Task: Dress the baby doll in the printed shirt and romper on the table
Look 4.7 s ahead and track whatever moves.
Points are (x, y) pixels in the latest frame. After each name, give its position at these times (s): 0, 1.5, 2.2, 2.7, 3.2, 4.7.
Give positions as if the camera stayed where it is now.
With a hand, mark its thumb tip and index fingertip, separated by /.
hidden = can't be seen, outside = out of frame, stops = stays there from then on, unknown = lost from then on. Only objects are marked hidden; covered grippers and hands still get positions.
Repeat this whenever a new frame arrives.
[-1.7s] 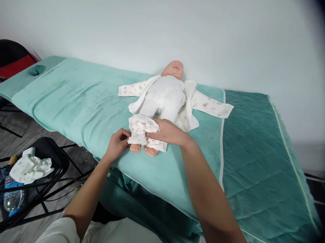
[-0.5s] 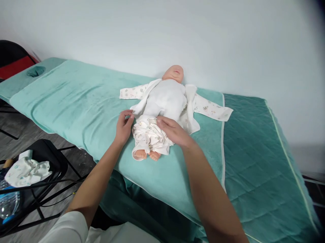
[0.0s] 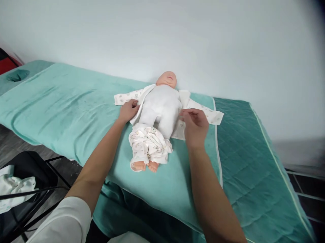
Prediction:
white printed baby pants: (149, 144) (149, 145) (147, 150) (146, 142) (148, 141) (153, 137)
left hand: (140, 106)/(138, 104) (140, 110)/(139, 110) (140, 137)/(140, 137) (147, 118)/(143, 119) (145, 124)/(142, 119) (143, 117)/(141, 116)
right hand: (185, 112)/(184, 113) (164, 130)/(167, 135) (159, 150)/(163, 143) (158, 140)/(164, 140) (161, 132)/(161, 133) (176, 118)/(177, 117)

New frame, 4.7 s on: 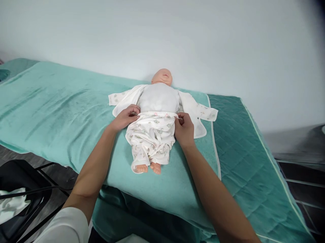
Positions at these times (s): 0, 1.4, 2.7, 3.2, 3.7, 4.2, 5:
white printed baby pants: (151, 138) (152, 130) (154, 130) (153, 133) (155, 127) (154, 129) (155, 126)
left hand: (141, 118)/(139, 117) (146, 107)/(146, 107) (143, 100)/(144, 97) (152, 102)/(147, 102) (152, 89)/(147, 90) (147, 93)/(145, 94) (145, 111)/(145, 105)
right hand: (174, 117)/(175, 116) (167, 113)/(171, 112) (176, 107)/(177, 104) (162, 108)/(168, 106) (164, 92)/(170, 93) (168, 94)/(171, 94) (170, 110)/(173, 111)

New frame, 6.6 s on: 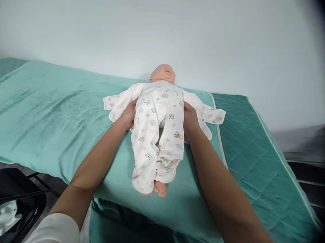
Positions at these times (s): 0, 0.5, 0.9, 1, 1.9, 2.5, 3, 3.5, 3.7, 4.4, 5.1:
left hand: (146, 99)/(149, 100) (142, 98)/(145, 102) (140, 105)/(143, 101) (139, 103)/(143, 100) (153, 92)/(149, 93) (151, 86)/(148, 86) (146, 92)/(152, 89) (136, 108)/(140, 102) (134, 109)/(138, 103) (135, 108)/(140, 101) (135, 110)/(141, 106)

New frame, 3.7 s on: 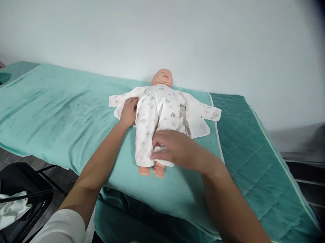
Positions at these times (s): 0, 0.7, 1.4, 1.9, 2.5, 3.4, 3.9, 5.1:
left hand: (137, 107)/(141, 102) (138, 106)/(143, 99) (139, 108)/(144, 104) (136, 109)/(140, 106) (137, 109)/(141, 107) (136, 109)/(140, 108) (136, 107)/(139, 94) (137, 104)/(137, 106)
right hand: (151, 151)/(156, 149) (142, 176)/(148, 174) (169, 167)/(165, 165) (170, 179)/(162, 175) (161, 173)/(156, 172) (149, 167)/(147, 163) (149, 178)/(143, 175) (152, 165)/(149, 162)

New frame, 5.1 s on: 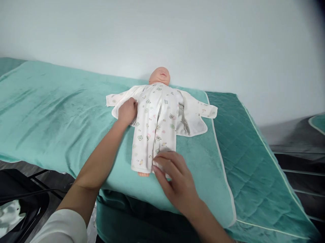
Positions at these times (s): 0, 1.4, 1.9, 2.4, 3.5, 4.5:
white printed baby pants: (156, 126) (156, 129) (158, 128) (159, 128) (165, 129) (164, 129)
left hand: (135, 103)/(135, 106) (138, 117)/(141, 116) (135, 131)/(138, 128) (139, 128)/(139, 124) (145, 133)/(140, 133) (145, 135)/(141, 134)

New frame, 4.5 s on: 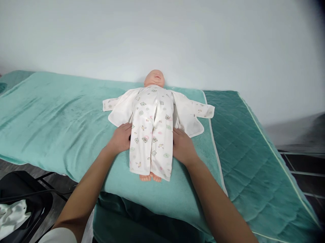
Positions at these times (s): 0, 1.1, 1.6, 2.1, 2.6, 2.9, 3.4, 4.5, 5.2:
white printed baby shirt: (184, 109) (184, 109) (184, 109) (181, 110) (161, 101) (158, 101) (152, 103) (156, 115) (156, 115)
left hand: (139, 137)/(136, 136) (144, 129)/(138, 115) (142, 124)/(141, 115) (117, 113)/(113, 110) (116, 114)/(115, 114) (116, 110)/(118, 114) (161, 116)/(159, 123) (155, 84)/(156, 85) (154, 88)/(155, 85)
right hand: (164, 139)/(165, 138) (169, 133)/(168, 136) (171, 131)/(168, 132) (194, 123)/(199, 124) (155, 121)/(157, 123) (162, 109)/(162, 111) (161, 88)/(161, 91) (160, 84)/(158, 86) (155, 90)/(156, 88)

